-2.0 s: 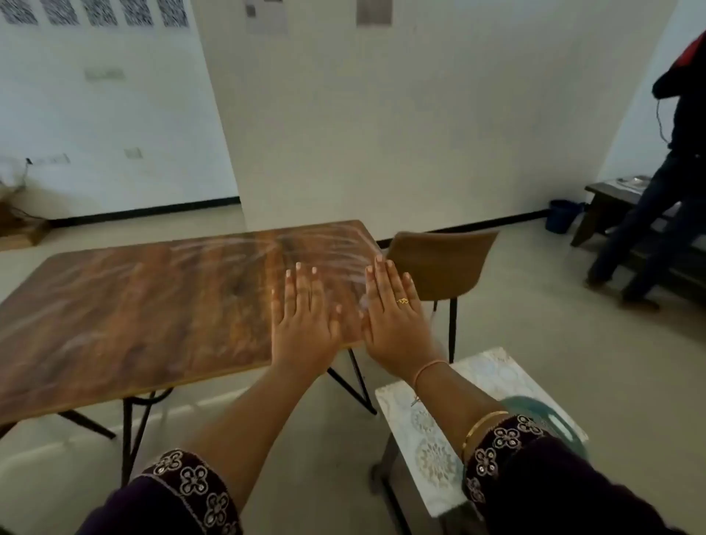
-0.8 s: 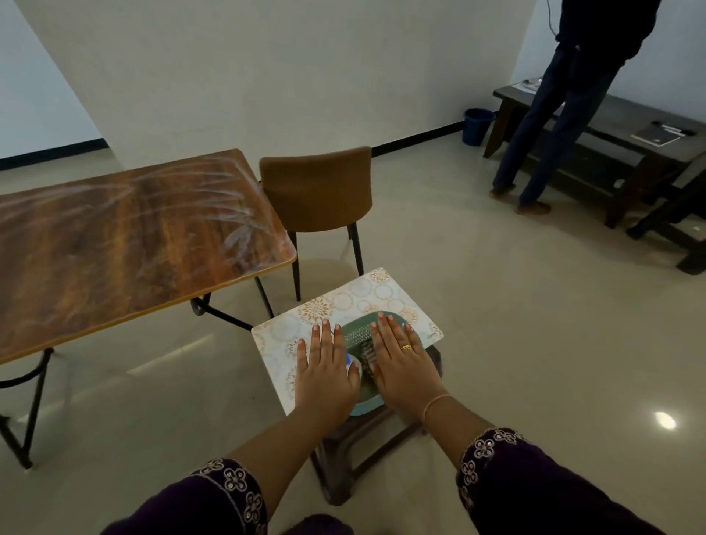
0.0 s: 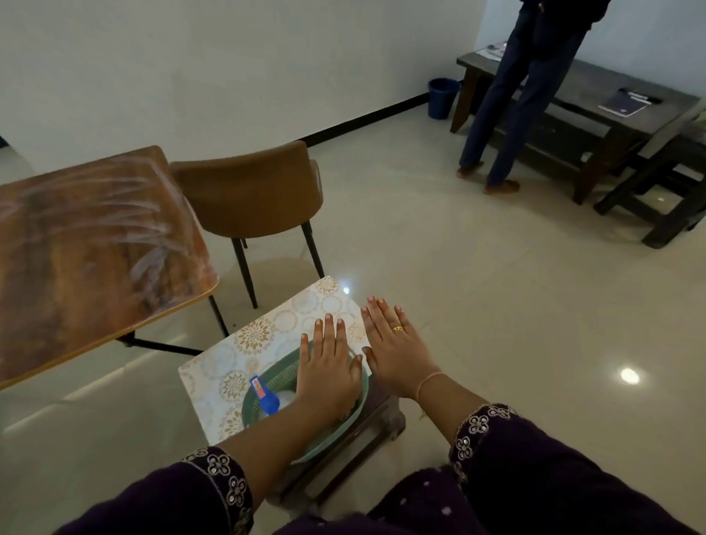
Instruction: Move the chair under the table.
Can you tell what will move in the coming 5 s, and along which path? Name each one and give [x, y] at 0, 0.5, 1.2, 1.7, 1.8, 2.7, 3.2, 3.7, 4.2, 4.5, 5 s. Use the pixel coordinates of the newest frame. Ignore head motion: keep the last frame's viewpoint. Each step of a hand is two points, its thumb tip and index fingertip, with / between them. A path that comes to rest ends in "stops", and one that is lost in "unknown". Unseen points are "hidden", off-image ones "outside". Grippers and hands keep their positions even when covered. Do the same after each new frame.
brown chair with black legs: [254, 199] [254, 199] [254, 199] [254, 199] [254, 199] [254, 194] [278, 198] [283, 197] [320, 194] [326, 189] [324, 188]
left hand: [357, 348]/[336, 314] [425, 266]/[399, 245] [362, 215]/[332, 202] [304, 180]/[270, 173] [294, 173]/[258, 164] [237, 174]/[224, 162] [271, 175]/[271, 178] [262, 174]/[265, 181] [349, 158]/[347, 160] [362, 154]/[360, 156] [355, 159]/[345, 160]
right hand: [362, 341]/[365, 302] [443, 258]/[431, 229] [381, 184]/[365, 161] [318, 147]/[301, 122] [310, 146]/[291, 126] [291, 157]/[283, 158] [327, 153]/[305, 158] [328, 150]/[310, 157] [389, 127]/[367, 139] [389, 127]/[376, 132] [385, 129]/[379, 133]

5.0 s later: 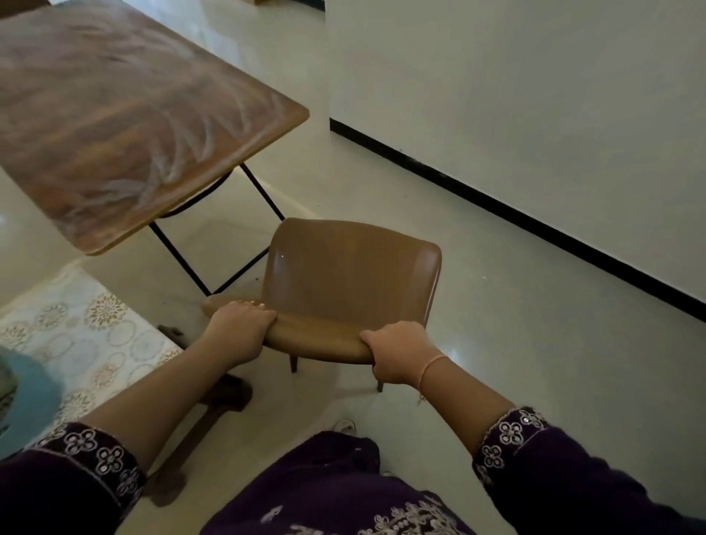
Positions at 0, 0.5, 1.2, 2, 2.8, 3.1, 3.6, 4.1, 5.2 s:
brown chair with black legs: [340, 296] [333, 312] [376, 314] [386, 315] [394, 315] [391, 314] [361, 291] [307, 262] [273, 236]
left hand: [264, 328]/[279, 312] [279, 374]/[275, 362] [443, 374]/[447, 383] [456, 379]/[451, 343] [562, 352]/[479, 342] [549, 347]/[469, 344] [498, 304]/[420, 306] [390, 257]/[335, 269] [320, 207]/[283, 228]
right hand: [375, 355]/[370, 345] [393, 371]/[367, 351] [527, 304]/[485, 306] [534, 301]/[493, 301] [569, 324]/[504, 303] [554, 324]/[545, 294] [507, 284]/[486, 261] [409, 240]/[406, 224] [339, 192]/[344, 187]

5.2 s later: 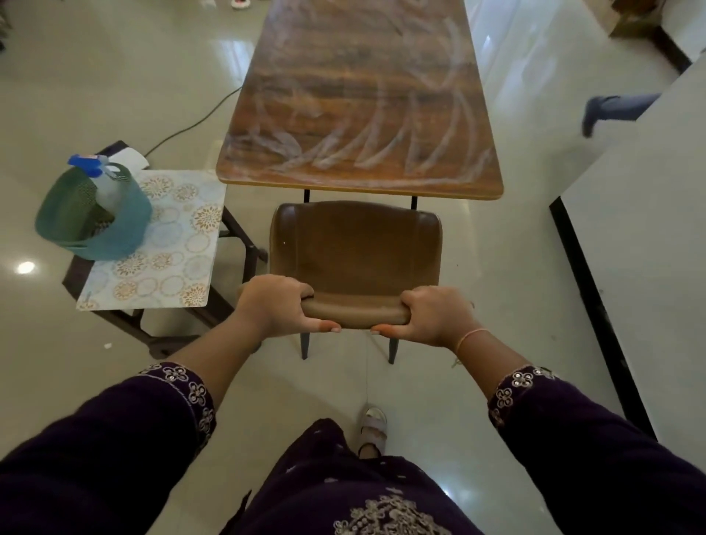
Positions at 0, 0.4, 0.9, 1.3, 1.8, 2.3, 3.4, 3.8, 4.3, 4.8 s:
brown chair with black legs: [355, 270] [356, 271] [356, 268] [341, 269] stops
left hand: [336, 328]/[313, 299] [338, 330]/[309, 307] [341, 357]/[338, 308] [377, 342]/[362, 302] [531, 294]/[516, 265] [548, 247]/[531, 216] [542, 86]/[523, 69] [541, 54]/[520, 41] [524, 17]/outside outside
right hand: [377, 329]/[412, 316] [374, 336]/[405, 318] [379, 347]/[391, 305] [404, 342]/[414, 303] [531, 304]/[539, 272] [559, 246]/[559, 224] [554, 85]/[541, 70] [542, 53]/[532, 40] [528, 10]/outside outside

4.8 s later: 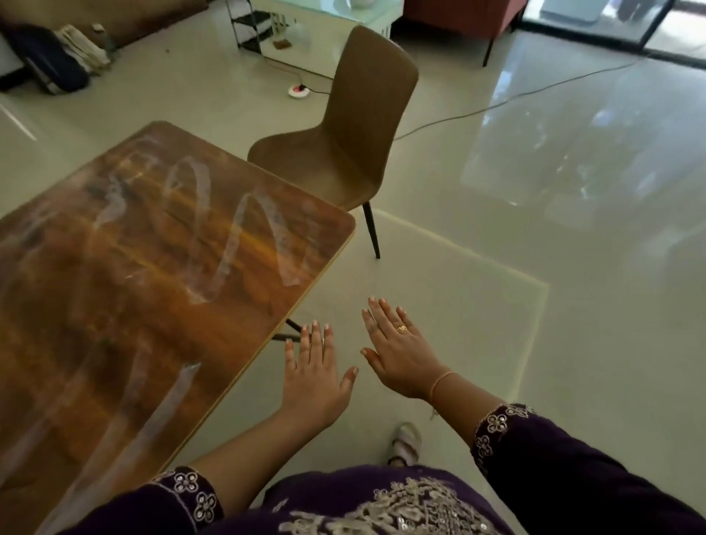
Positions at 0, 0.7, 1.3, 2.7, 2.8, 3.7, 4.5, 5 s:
brown chair with black legs: [342, 138] [342, 138] [342, 138] [349, 129] [349, 130] [348, 114] [363, 103] [364, 93]
left hand: [354, 361]/[323, 320] [380, 216]/[352, 196] [405, 129]/[381, 115] [399, 112]/[371, 104] [392, 106]/[371, 110] [404, 82]/[390, 89] [413, 60]/[403, 70] [401, 35]/[404, 64]
right hand: [362, 346]/[365, 306] [387, 209]/[381, 187] [410, 115]/[397, 97] [373, 75]/[370, 83] [372, 75]/[369, 83] [382, 55]/[376, 60] [377, 40]/[376, 52] [371, 24]/[362, 48]

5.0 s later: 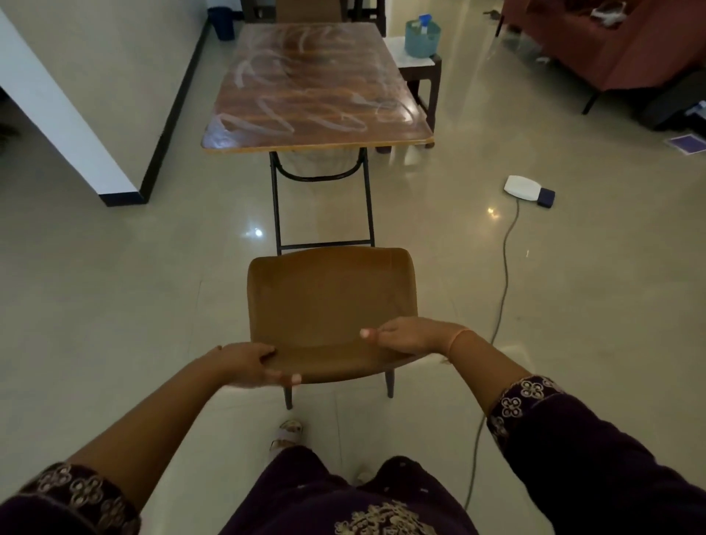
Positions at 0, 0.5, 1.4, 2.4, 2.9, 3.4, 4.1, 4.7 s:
brown chair with black legs: [331, 320] [333, 322] [321, 257] [320, 210] [320, 234] [317, 226] [322, 233] [326, 232]
left hand: [300, 379]/[273, 353] [266, 346]/[248, 362] [233, 238]/[239, 243] [244, 193]/[247, 194] [246, 220]/[246, 224] [270, 239]/[276, 219] [266, 232]/[278, 220] [273, 230]/[290, 223]
right hand: [358, 334]/[375, 345] [412, 327]/[407, 333] [400, 227]/[399, 232] [380, 180]/[378, 179] [381, 214]/[375, 217] [331, 235]/[333, 215] [379, 218]/[370, 222] [355, 224]/[364, 221]

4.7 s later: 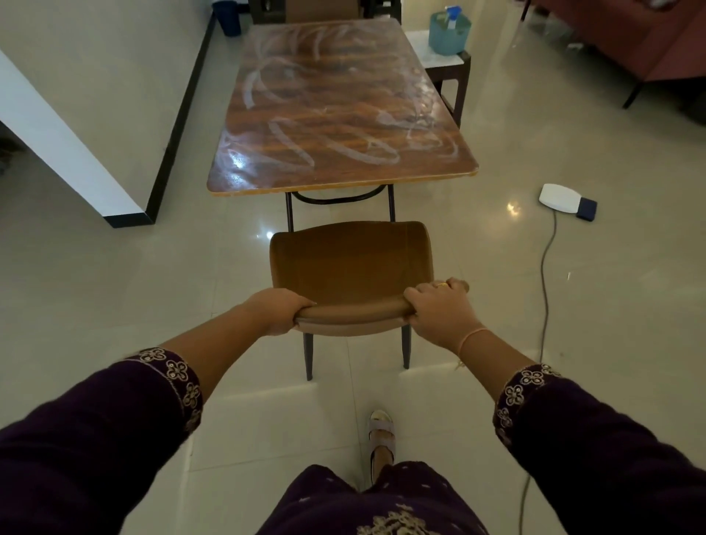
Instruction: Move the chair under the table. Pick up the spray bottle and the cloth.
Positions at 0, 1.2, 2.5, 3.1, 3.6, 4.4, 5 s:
brown chair with black legs: [353, 283] [348, 279] [342, 252] [342, 252] hidden hidden hidden
left hand: [297, 315]/[316, 301] [373, 301]/[360, 273] [522, 178]/[507, 151] [525, 124]/[506, 107] [512, 91]/[493, 79] [483, 47]/[467, 37] [485, 26]/[470, 20]
right hand: [400, 311]/[411, 303] [409, 288]/[416, 281] [531, 176]/[525, 159] [530, 122]/[522, 108] [527, 83]/[520, 74] [493, 34]/[487, 28] [488, 19]/[480, 15]

